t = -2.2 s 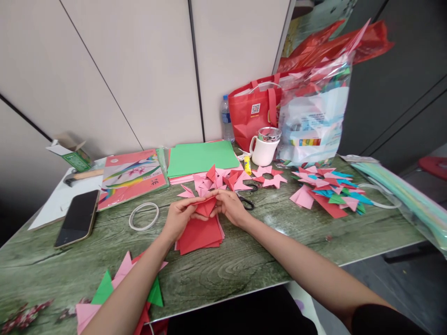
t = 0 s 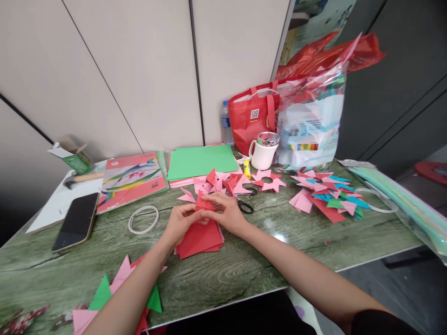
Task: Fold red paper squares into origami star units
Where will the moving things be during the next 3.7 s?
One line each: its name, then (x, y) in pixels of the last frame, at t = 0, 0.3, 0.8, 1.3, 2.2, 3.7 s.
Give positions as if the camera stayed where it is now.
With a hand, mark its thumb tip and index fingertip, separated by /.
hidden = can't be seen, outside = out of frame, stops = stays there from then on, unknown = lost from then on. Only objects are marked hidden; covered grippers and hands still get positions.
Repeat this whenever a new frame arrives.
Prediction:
folded red paper unit: (204, 205) (204, 204) (203, 205) (201, 207) (206, 207) (206, 214)
left hand: (207, 212)/(208, 214) (203, 209)/(206, 214) (203, 208)/(204, 199) (201, 206)/(202, 206) (199, 202)/(207, 214) (210, 219)/(205, 230)
right hand: (204, 212)/(200, 199) (204, 212)/(199, 198) (205, 209)/(201, 201) (207, 206)/(205, 212) (208, 201)/(208, 203) (202, 212)/(207, 217)

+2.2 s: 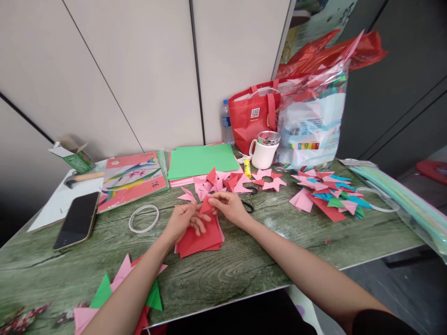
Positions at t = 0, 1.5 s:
left hand: (199, 201)/(207, 214) (210, 219)/(205, 229)
right hand: (208, 200)/(208, 202) (203, 211)/(207, 216)

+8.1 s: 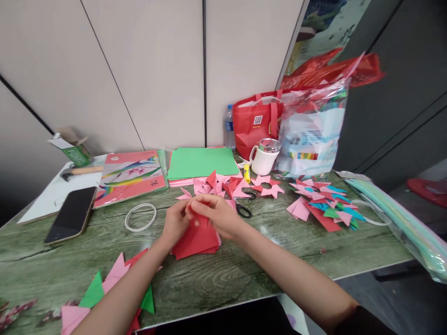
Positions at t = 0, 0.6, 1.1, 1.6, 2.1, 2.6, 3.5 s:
folded red paper unit: (192, 207) (195, 204) (195, 204) (202, 201) (207, 202) (208, 195) (214, 199)
right hand: (190, 205)/(187, 210) (201, 203)/(198, 200) (200, 204)/(199, 204) (205, 205)/(208, 197) (201, 208)/(203, 200) (210, 194)/(208, 189) (214, 192)/(214, 198)

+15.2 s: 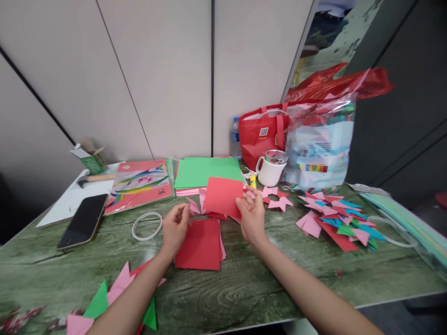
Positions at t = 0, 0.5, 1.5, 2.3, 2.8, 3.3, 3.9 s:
red paper square: (223, 196) (215, 208) (213, 220) (213, 230) (215, 231) stops
left hand: (188, 208)/(191, 208) (202, 216)/(187, 193) (207, 223)/(206, 210) (204, 216)/(205, 221) (207, 218)/(206, 230) stops
right hand: (236, 199)/(242, 190) (222, 212)/(231, 192) (211, 228)/(215, 201) (211, 224)/(209, 221) (213, 221)/(214, 225) stops

